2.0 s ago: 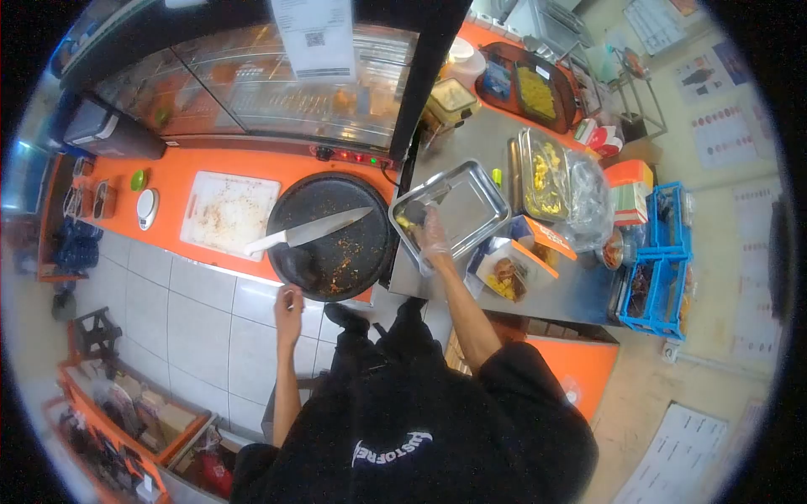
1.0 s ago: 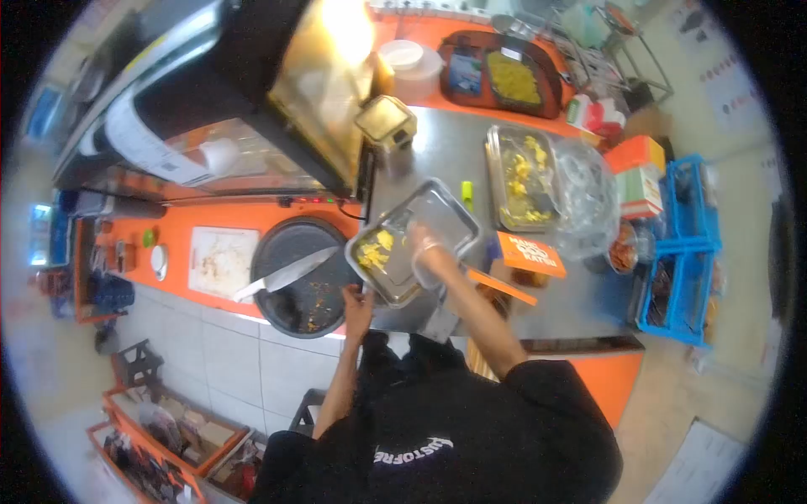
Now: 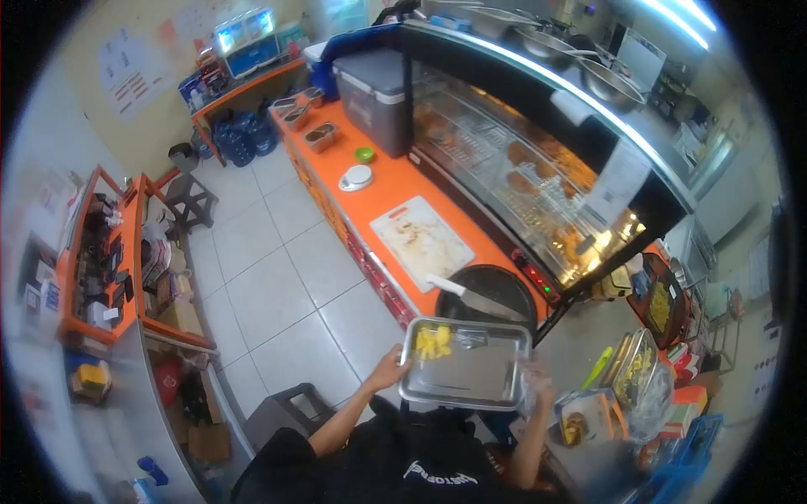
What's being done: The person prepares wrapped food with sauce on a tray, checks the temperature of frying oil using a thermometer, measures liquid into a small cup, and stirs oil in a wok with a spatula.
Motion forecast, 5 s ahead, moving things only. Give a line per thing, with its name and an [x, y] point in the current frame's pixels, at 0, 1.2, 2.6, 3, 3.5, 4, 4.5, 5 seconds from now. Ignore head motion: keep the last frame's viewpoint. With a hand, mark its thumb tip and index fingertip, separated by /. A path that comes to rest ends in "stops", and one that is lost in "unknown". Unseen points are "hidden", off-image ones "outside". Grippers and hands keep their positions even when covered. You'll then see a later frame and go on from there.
steel tray with yellow egg pieces: [465, 364] [408, 202] stops
left hand: [412, 358]/[410, 344] [275, 203]/[280, 212] [288, 374]/[294, 369] [309, 264]/[306, 263] [260, 206]/[261, 208] [312, 81]/[316, 75] [349, 70]/[353, 64] [349, 59]/[353, 53]
right hand: [531, 348]/[534, 348] [420, 226]/[431, 223] [315, 443]/[330, 448] [377, 404]/[386, 401] [320, 228]/[315, 229] [319, 110]/[322, 116] [350, 96]/[351, 99] [368, 76]/[378, 81]

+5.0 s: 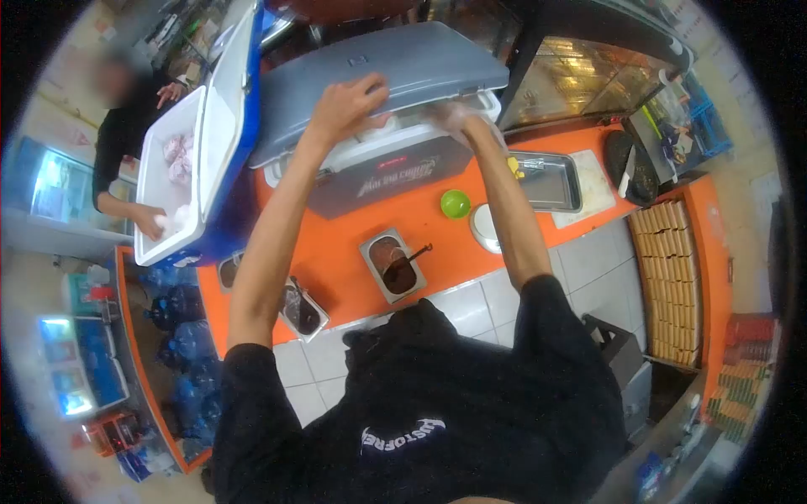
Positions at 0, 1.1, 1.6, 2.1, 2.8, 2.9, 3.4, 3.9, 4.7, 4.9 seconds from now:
gray cooler lid: [376, 82] [383, 98] [414, 99] stops
paper-wrapped rice portion: hidden [694, 403] [694, 403] [694, 403] [694, 403] [694, 403] [681, 420] [653, 407] [600, 275] [594, 247]
left hand: [389, 112]/[382, 93] [411, 152]/[404, 126] [540, 319]/[539, 305] [619, 408]/[612, 403] [686, 419]/[691, 411] [691, 421]/[700, 409] [694, 415]/[689, 423] [670, 399]/[664, 399] [619, 275]/[608, 267] [598, 235]/[590, 230]
right hand: [424, 110]/[429, 105] [490, 383]/[487, 384] [429, 452]/[425, 451] [542, 474]/[537, 470] [647, 454]/[649, 462] [648, 451]/[651, 458] [651, 448]/[652, 456] [669, 414]/[666, 411] [648, 266]/[652, 260] [628, 246]/[624, 225]

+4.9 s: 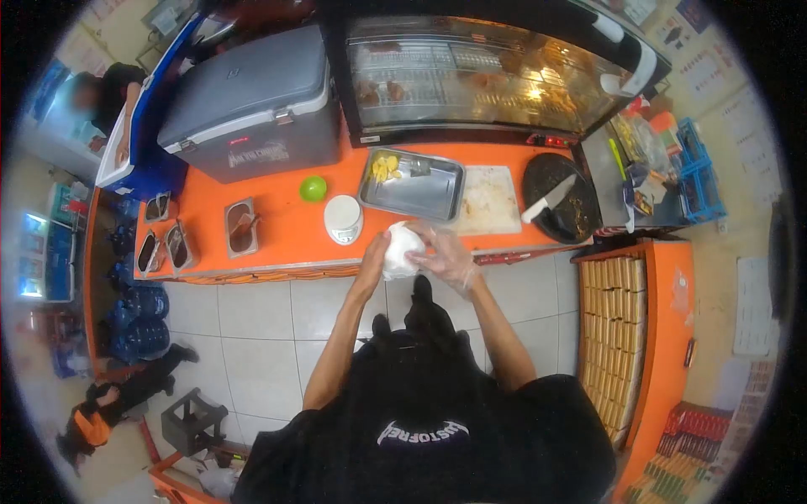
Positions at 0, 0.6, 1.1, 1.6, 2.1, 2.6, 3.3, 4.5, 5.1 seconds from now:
paper-wrapped rice portion: [402, 249] [421, 191] [414, 195] [415, 197] [419, 193] [422, 200] [420, 194] [420, 200] [415, 196]
left hand: [385, 231]/[396, 228] [423, 172]/[422, 170] [401, 186]/[396, 183] [395, 197]/[391, 195] [384, 178]/[382, 180] [408, 205]/[408, 201] [410, 200]/[401, 199] [406, 217]/[406, 212] [405, 222]/[405, 218]
right hand: [414, 249]/[414, 222] [435, 165]/[436, 165] [433, 161]/[431, 159] [429, 185]/[425, 175] [446, 183]/[447, 182] [432, 197]/[425, 194] [434, 187]/[427, 185] [422, 202]/[409, 196] [432, 188]/[415, 174]

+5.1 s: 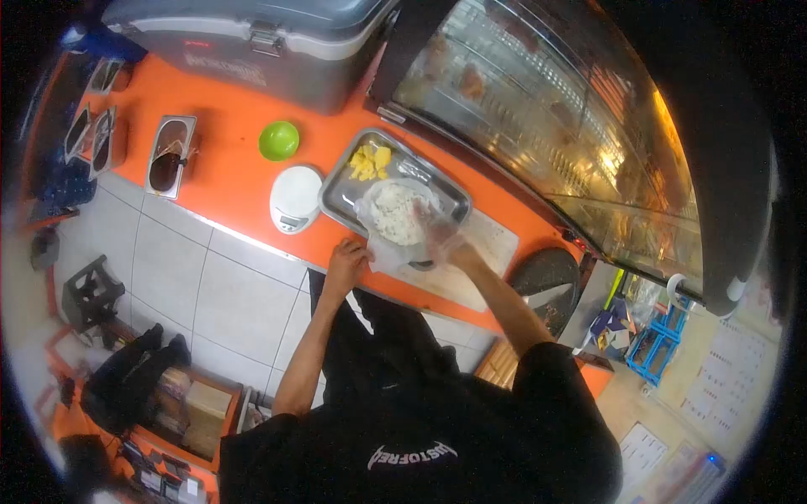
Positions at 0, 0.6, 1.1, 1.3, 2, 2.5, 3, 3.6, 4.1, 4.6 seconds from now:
left hand: [366, 258]/[369, 256] [371, 223]/[369, 212] [366, 203]/[365, 196] [359, 202]/[359, 197] [404, 185]/[402, 188] [359, 191]/[356, 176] [465, 350]/[463, 324] [516, 464]/[519, 453] [562, 417]/[559, 412] [591, 380]/[581, 383]
right hand: [423, 231]/[415, 200] [414, 212]/[410, 197] [428, 212]/[434, 198] [434, 220]/[436, 215] [450, 296]/[449, 299] [245, 242]/[252, 237] [306, 324]/[308, 308] [525, 453]/[521, 445] [556, 429]/[553, 427] [647, 346]/[649, 345]

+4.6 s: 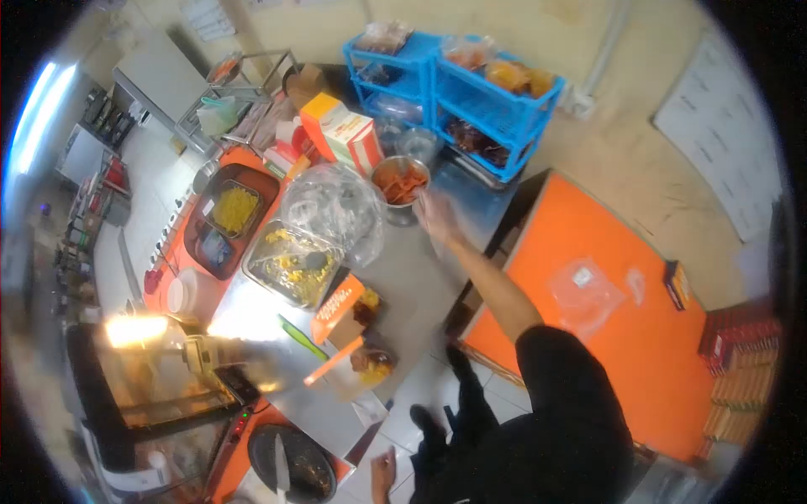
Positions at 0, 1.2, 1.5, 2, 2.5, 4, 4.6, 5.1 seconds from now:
orange sauce packet: hidden outside outside outside [533, 419] hidden hidden hidden
left hand: [391, 445]/[393, 459] outside outside outside outside [386, 378]/[389, 381] [386, 409]/[391, 410] [387, 408]/[391, 408]
right hand: [418, 201]/[420, 190] outside outside outside [540, 433]/[584, 404] [416, 192]/[416, 189] [411, 153]/[409, 155] [402, 167]/[408, 174]

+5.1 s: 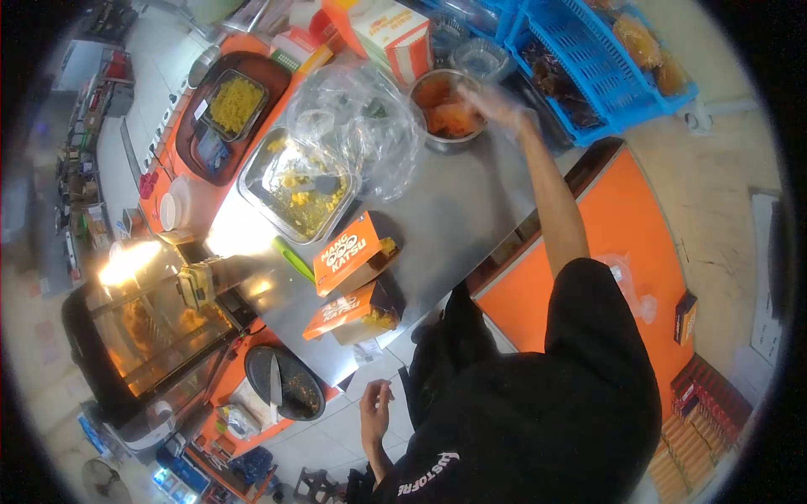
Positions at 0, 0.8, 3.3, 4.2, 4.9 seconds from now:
steel bowl of red sauce packets: hidden hidden hidden [536, 162] [527, 139]
right hand: [460, 94]/[465, 103] [480, 134]/[482, 122] unknown

